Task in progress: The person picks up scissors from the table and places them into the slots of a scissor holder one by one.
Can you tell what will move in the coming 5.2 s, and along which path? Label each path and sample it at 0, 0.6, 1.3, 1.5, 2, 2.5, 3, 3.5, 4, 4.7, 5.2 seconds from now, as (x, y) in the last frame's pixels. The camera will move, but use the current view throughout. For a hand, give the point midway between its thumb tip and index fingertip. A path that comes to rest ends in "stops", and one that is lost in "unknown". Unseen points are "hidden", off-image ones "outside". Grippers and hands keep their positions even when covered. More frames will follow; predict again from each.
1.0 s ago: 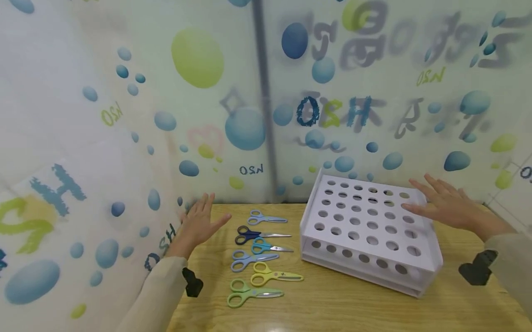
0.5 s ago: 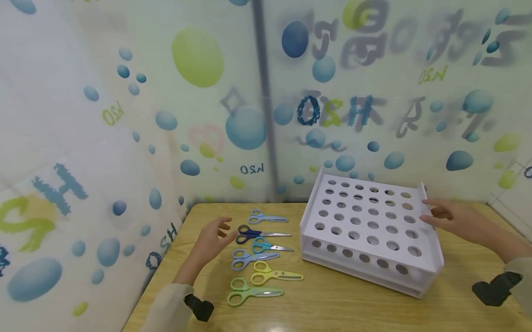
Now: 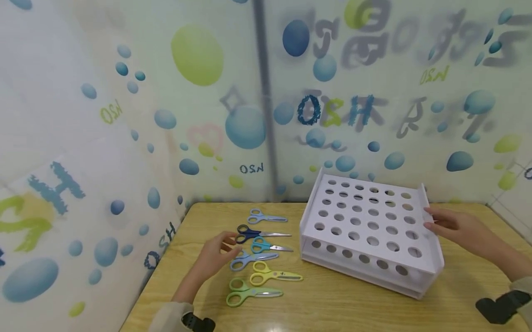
light green scissors: (251, 291) (251, 291) (251, 291) (251, 291) (251, 291) (251, 292) (249, 293) (249, 289) (253, 283) (265, 269) (274, 249)
left hand: (236, 241) (235, 265) (224, 289) (222, 297) (230, 302) (230, 302) (229, 303) (227, 295) (232, 283) (249, 259) (261, 236)

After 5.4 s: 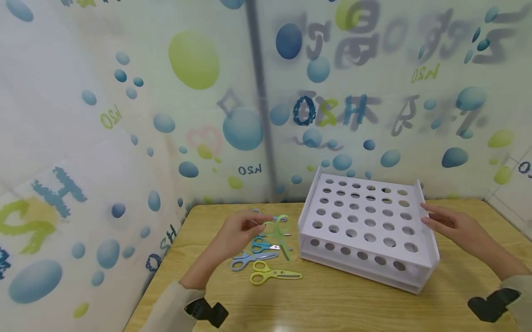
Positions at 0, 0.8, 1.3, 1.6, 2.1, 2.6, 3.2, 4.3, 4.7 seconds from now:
light green scissors: (278, 237) (305, 198) (312, 189) (315, 194) (318, 203) (321, 208) stops
left hand: (265, 224) (287, 183) (297, 173) (301, 178) (305, 188) (310, 195) (311, 199) (286, 205) (270, 215)

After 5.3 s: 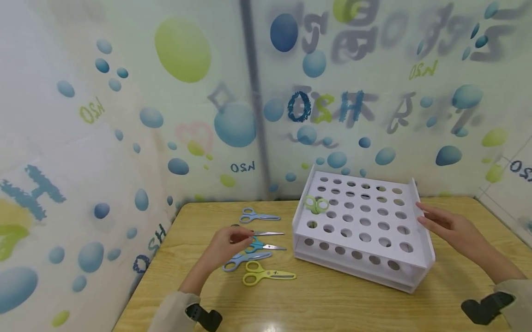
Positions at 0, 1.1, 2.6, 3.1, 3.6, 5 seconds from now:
yellow scissors: (266, 274) (266, 274) (264, 275) (263, 274) (266, 269) (280, 244)
left hand: (250, 238) (241, 283) (243, 284) (242, 280) (243, 268) (266, 233)

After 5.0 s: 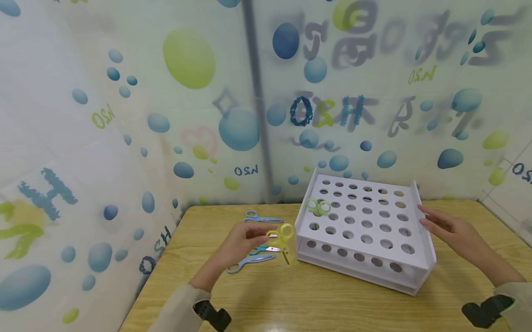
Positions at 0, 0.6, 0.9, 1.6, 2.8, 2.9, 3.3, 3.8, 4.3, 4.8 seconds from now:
yellow scissors: (283, 244) (297, 219) (306, 209) (331, 201) (349, 210) (349, 210) (350, 215) stops
left hand: (269, 233) (281, 207) (289, 196) (316, 186) (338, 197) (338, 198) (341, 204) (342, 208) (336, 201) (318, 197)

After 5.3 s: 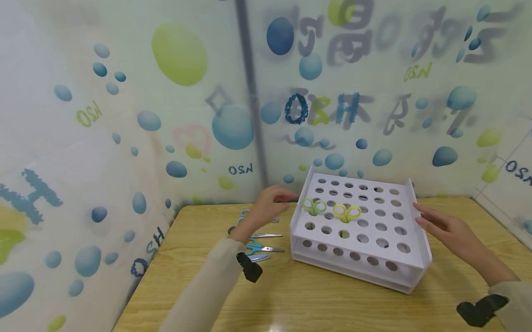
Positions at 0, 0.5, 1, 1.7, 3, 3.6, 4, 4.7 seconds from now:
light blue scissors: (258, 259) (258, 259) (258, 259) (258, 259) (238, 259) stops
left hand: (289, 201) (263, 212) (237, 229) (216, 257) (221, 272) stops

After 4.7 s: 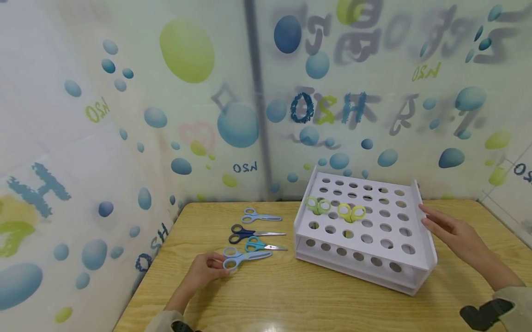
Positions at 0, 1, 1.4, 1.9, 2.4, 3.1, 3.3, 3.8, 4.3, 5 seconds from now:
light blue scissors: (244, 257) (244, 252) (247, 249) (253, 247) (259, 246) (282, 241) (289, 235) (308, 216) (333, 200) (367, 189)
left hand: (223, 267) (221, 253) (225, 247) (236, 238) (249, 233) (273, 227) (281, 221) (299, 199) (325, 182) (361, 171)

